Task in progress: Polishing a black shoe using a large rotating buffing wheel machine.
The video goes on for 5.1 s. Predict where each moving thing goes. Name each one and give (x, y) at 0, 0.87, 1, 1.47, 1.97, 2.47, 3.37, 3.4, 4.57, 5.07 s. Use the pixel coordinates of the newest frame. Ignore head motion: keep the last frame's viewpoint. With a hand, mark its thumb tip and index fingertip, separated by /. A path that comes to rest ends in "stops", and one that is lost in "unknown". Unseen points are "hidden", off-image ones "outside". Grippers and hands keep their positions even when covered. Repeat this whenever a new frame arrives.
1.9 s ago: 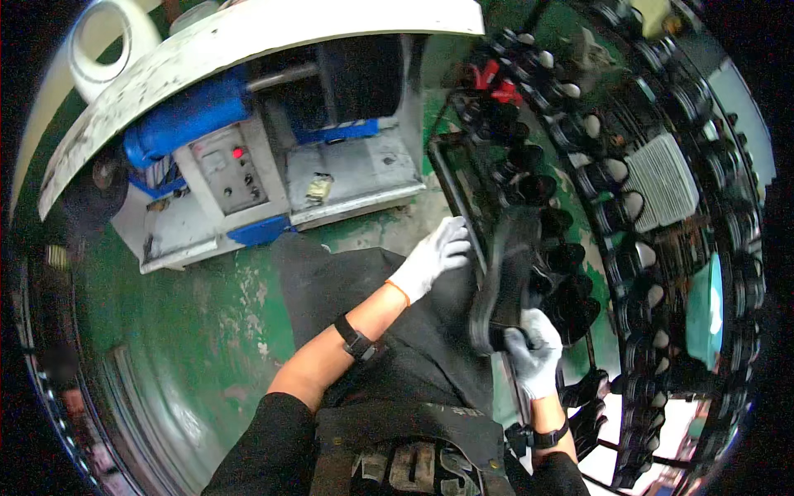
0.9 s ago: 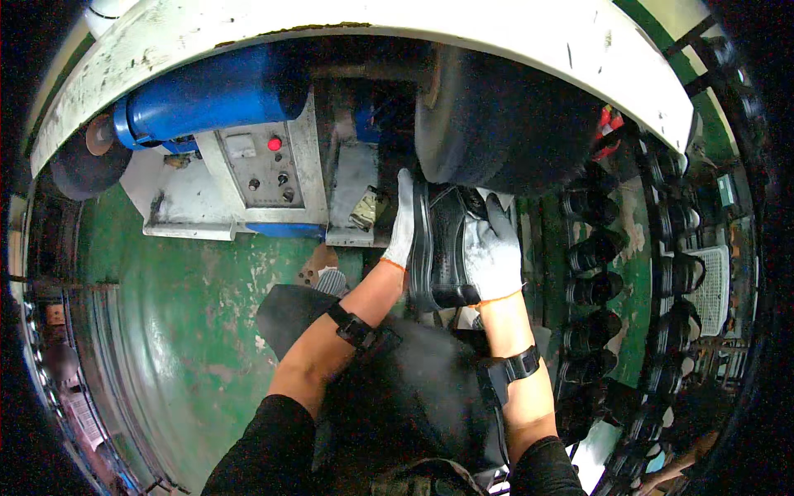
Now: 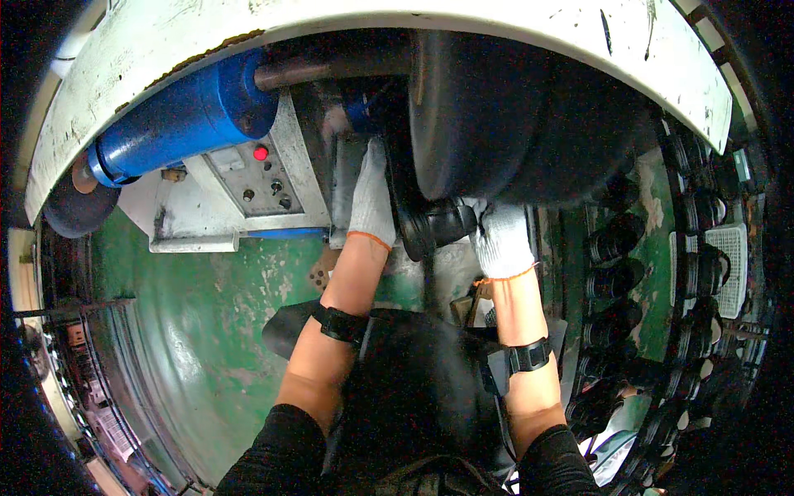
black leather shoe: (428, 217) (435, 246) (425, 252) (422, 240) (456, 222) (397, 191) (488, 246) (491, 247) (478, 229) (506, 336)
left hand: (375, 145)/(395, 138) (377, 151)/(388, 156) (375, 154)/(387, 160) (409, 163)/(442, 165) (463, 212)/(453, 173) (394, 161)/(404, 146) (428, 163)/(458, 151) (434, 165)/(462, 155) (426, 184)/(467, 176) (459, 280)/(537, 279)
right hand: (467, 202)/(467, 191) (468, 207)/(458, 199) (470, 202)/(460, 189) (476, 186)/(479, 165) (517, 208)/(515, 176) (462, 206)/(466, 181) (521, 189)/(526, 176) (528, 193)/(532, 182) (496, 255)/(488, 220) (503, 381)/(502, 361)

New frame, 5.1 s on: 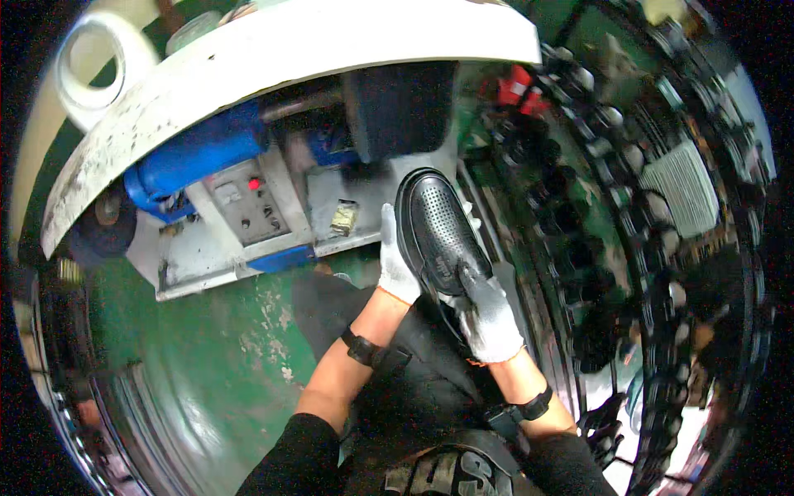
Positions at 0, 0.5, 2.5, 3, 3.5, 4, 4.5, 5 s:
black leather shoe: (440, 242) (581, 366) hidden hidden hidden hidden hidden hidden
black leather shoe: hidden (596, 322) (413, 229) (385, 217) (380, 205) (372, 194) (381, 227) (371, 213)
left hand: (388, 206)/(445, 196) (482, 271)/(493, 272) (365, 196)/(402, 189) (340, 163)/(371, 161) (327, 158)/(341, 155) (335, 166)/(353, 163) (332, 162)/(349, 168) (344, 165)/(372, 156)
right hand: (458, 283)/(451, 270) (589, 371)/(593, 359) (443, 215)/(422, 209) (403, 186)/(403, 176) (400, 189)/(394, 190) (399, 179)/(402, 170) (410, 180)/(405, 163) (419, 179)/(410, 154)

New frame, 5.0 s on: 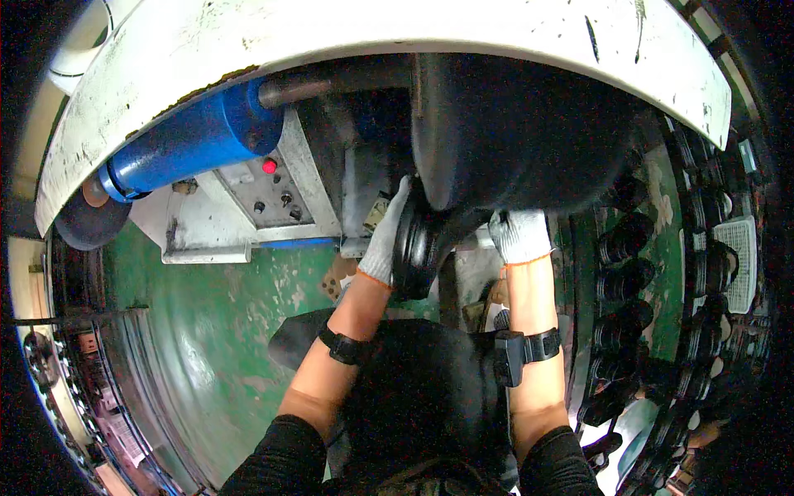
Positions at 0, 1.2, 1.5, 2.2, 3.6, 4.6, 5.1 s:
black leather shoe: (428, 246) (382, 179) (395, 195) (524, 252) (516, 360) (594, 426) (601, 436)
left hand: (406, 177)/(448, 173) (316, 154)/(358, 123) (340, 146)/(377, 124) (461, 173)/(484, 155) (467, 251)/(553, 268) (528, 375)/(534, 365) (534, 380)/(539, 369)
right hand: (497, 207)/(495, 173) (436, 208)/(438, 194) (434, 199)/(442, 170) (549, 205)/(554, 213) (516, 378)/(531, 342) (599, 417)/(610, 412) (582, 411)/(585, 413)

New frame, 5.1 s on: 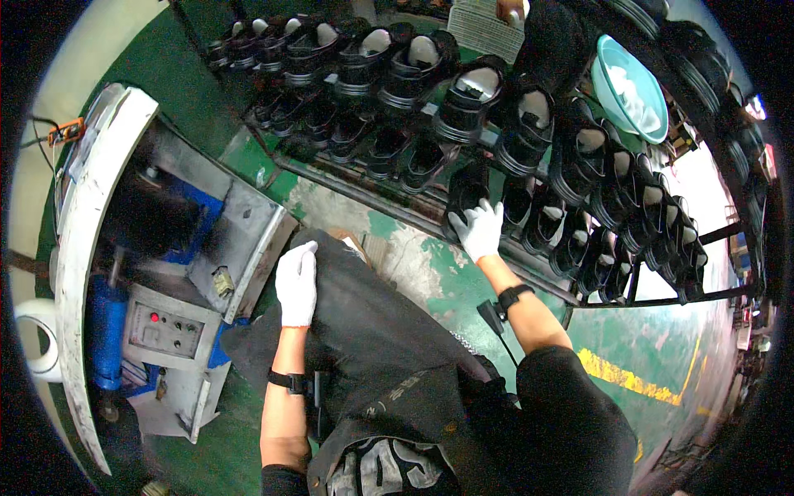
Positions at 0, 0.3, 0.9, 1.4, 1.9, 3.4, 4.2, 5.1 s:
black leather shoe: (466, 196) (390, 234) (233, 272) (224, 262) (211, 259) (238, 268) (223, 253) (192, 258)
left hand: (311, 255)/(314, 246) (296, 247)/(308, 238) (206, 275)/(217, 248) (185, 262)/(202, 232) (163, 254)/(181, 235) (184, 260)/(192, 252) (191, 252)/(202, 231) (170, 261)/(175, 240)
right hand: (456, 217)/(469, 215) (396, 248)/(412, 245) (246, 261)/(245, 266) (214, 222)/(209, 231) (203, 221)/(203, 229) (230, 222)/(221, 214) (237, 205)/(223, 193) (191, 232)/(181, 221)

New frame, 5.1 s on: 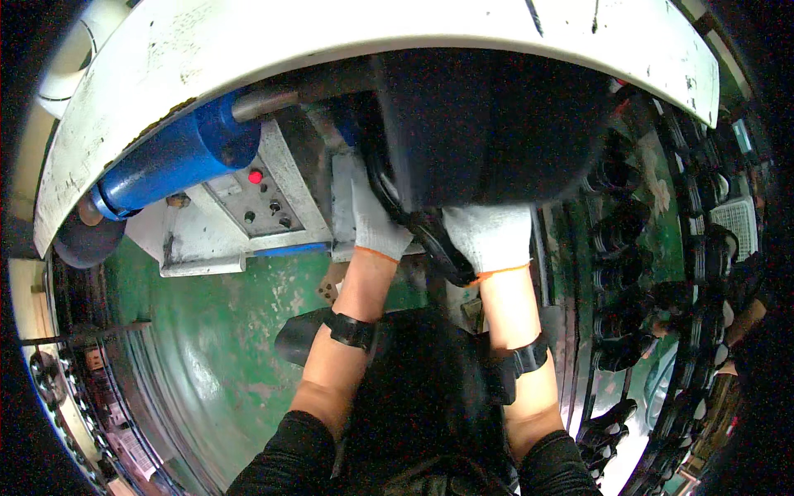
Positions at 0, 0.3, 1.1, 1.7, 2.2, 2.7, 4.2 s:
black leather shoe: (409, 211) (472, 246) (441, 226) (478, 271) (590, 377) (619, 378) hidden
black leather shoe: (623, 352) (623, 352) (623, 352) (623, 352) (623, 352) (623, 352) (460, 296)
left hand: (361, 158)/(394, 140) (412, 170)/(435, 154) (393, 178)/(421, 158) (423, 217)/(485, 212) (529, 342)/(545, 330) (531, 372)/(537, 358) (403, 259)/(461, 245)
right hand: (451, 189)/(453, 158) (495, 189)/(497, 163) (481, 217)/(479, 210) (506, 310)/(499, 285) (591, 388)/(594, 375) (601, 376)/(607, 377) (498, 318)/(470, 308)

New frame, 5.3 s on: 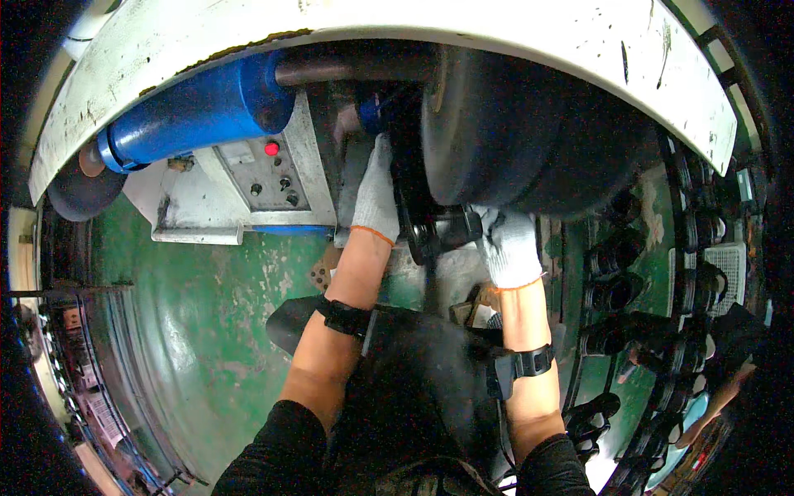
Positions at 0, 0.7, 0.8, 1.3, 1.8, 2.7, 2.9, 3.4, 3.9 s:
black leather shoe: (432, 223) (434, 245) (430, 249) (434, 246) (462, 225) (393, 171) (413, 185) (506, 256) (484, 245)
left hand: (383, 140)/(407, 134) (397, 158)/(422, 157) (390, 157)/(414, 157) (424, 174)/(450, 181) (460, 184)/(467, 167) (337, 144)/(377, 123) (360, 138)/(397, 119) (468, 179)/(480, 161) (422, 170)/(451, 157)
right hand: (483, 202)/(482, 208) (498, 205)/(501, 208) (462, 220)/(456, 217) (492, 208)/(491, 183) (526, 218)/(524, 190) (439, 200)/(449, 168) (456, 197)/(465, 166) (522, 199)/(528, 176) (517, 203)/(520, 179)

